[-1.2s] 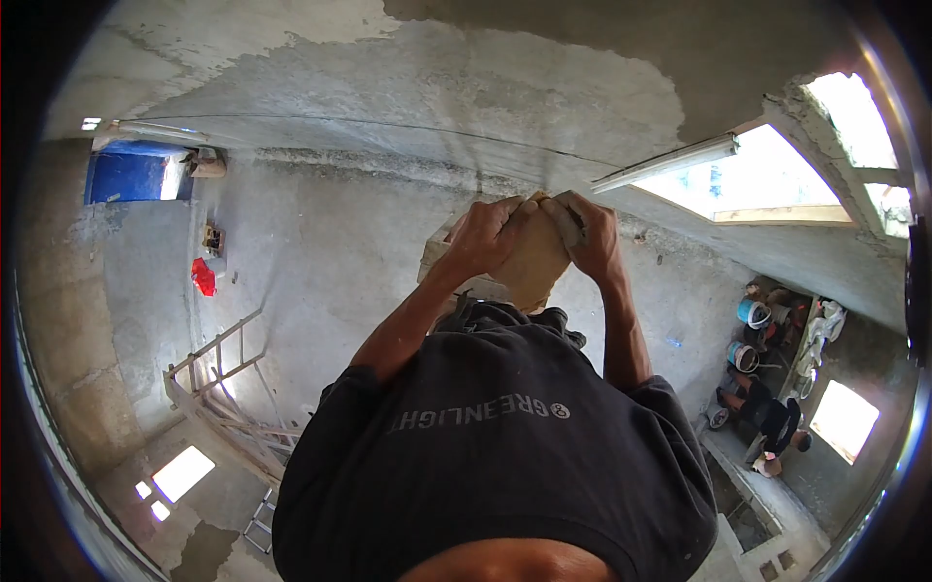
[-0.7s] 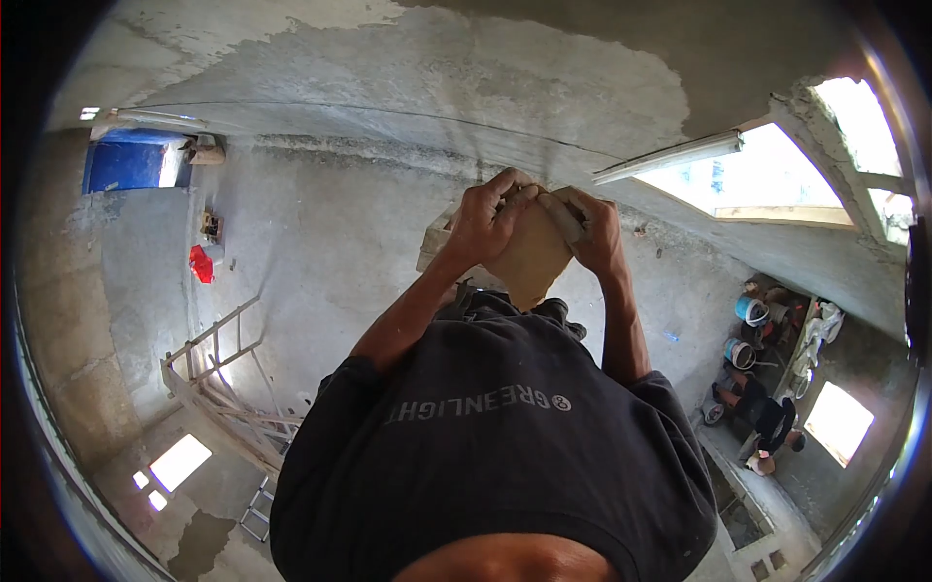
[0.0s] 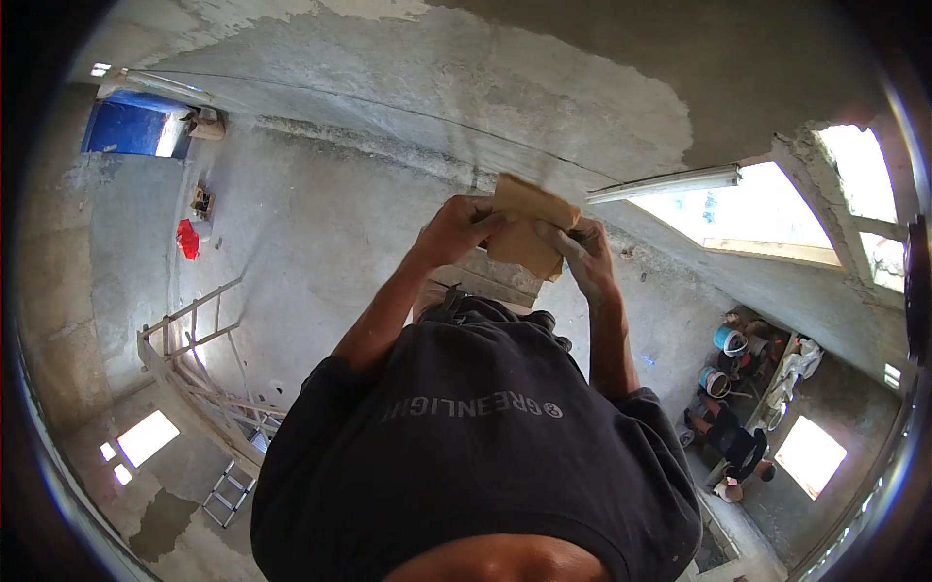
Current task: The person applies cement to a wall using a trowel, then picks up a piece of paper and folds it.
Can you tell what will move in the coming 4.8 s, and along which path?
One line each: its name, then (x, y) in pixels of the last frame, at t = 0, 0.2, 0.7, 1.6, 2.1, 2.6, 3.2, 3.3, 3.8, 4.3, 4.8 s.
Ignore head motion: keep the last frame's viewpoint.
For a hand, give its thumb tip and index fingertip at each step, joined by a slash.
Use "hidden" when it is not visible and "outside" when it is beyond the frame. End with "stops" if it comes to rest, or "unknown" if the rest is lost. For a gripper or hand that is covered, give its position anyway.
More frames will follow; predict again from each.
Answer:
brown piece of paper: (530, 227) (533, 261) (529, 253) (517, 242) (532, 246) (536, 237) (540, 230) (541, 231) (516, 262) (509, 268) (500, 288)
left hand: (510, 222)/(514, 216) (494, 232)/(511, 237) (512, 229)/(508, 223) (506, 216)/(498, 225) (524, 233)/(518, 230) (521, 232)/(514, 235) (520, 229)/(514, 234) (521, 229)/(515, 234) (532, 237)/(529, 233) (520, 252)/(531, 241) (536, 254)/(534, 252)
right hand: (545, 229)/(540, 228) (557, 248)/(548, 244) (566, 243)/(547, 237) (537, 237)/(531, 236) (553, 232)/(544, 231) (555, 221)/(548, 212) (592, 219)/(581, 210) (579, 221)/(571, 213) (543, 246)/(543, 231) (537, 264)/(537, 252) (540, 274)/(535, 259)

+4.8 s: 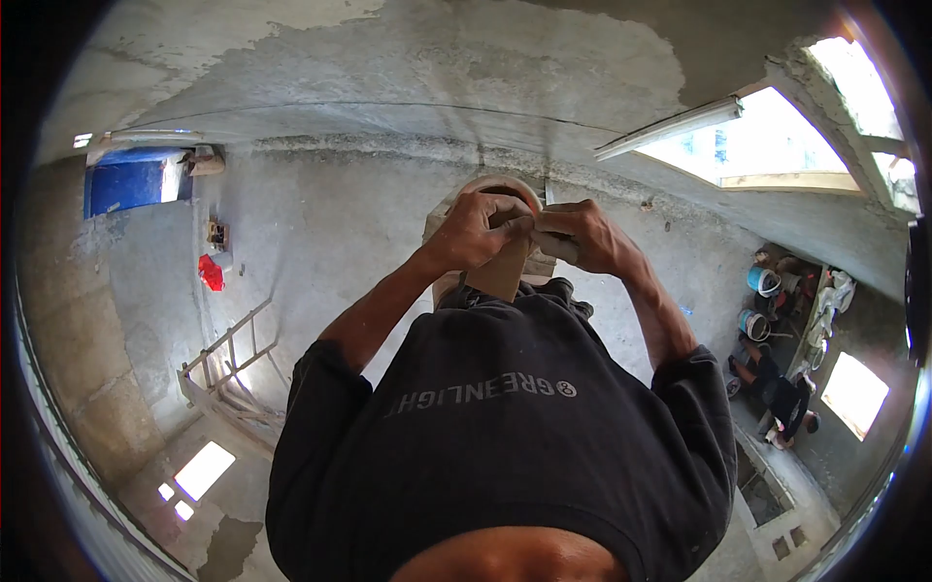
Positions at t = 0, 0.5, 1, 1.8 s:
brown piece of paper: (504, 265) (507, 260) (513, 263) (523, 268)

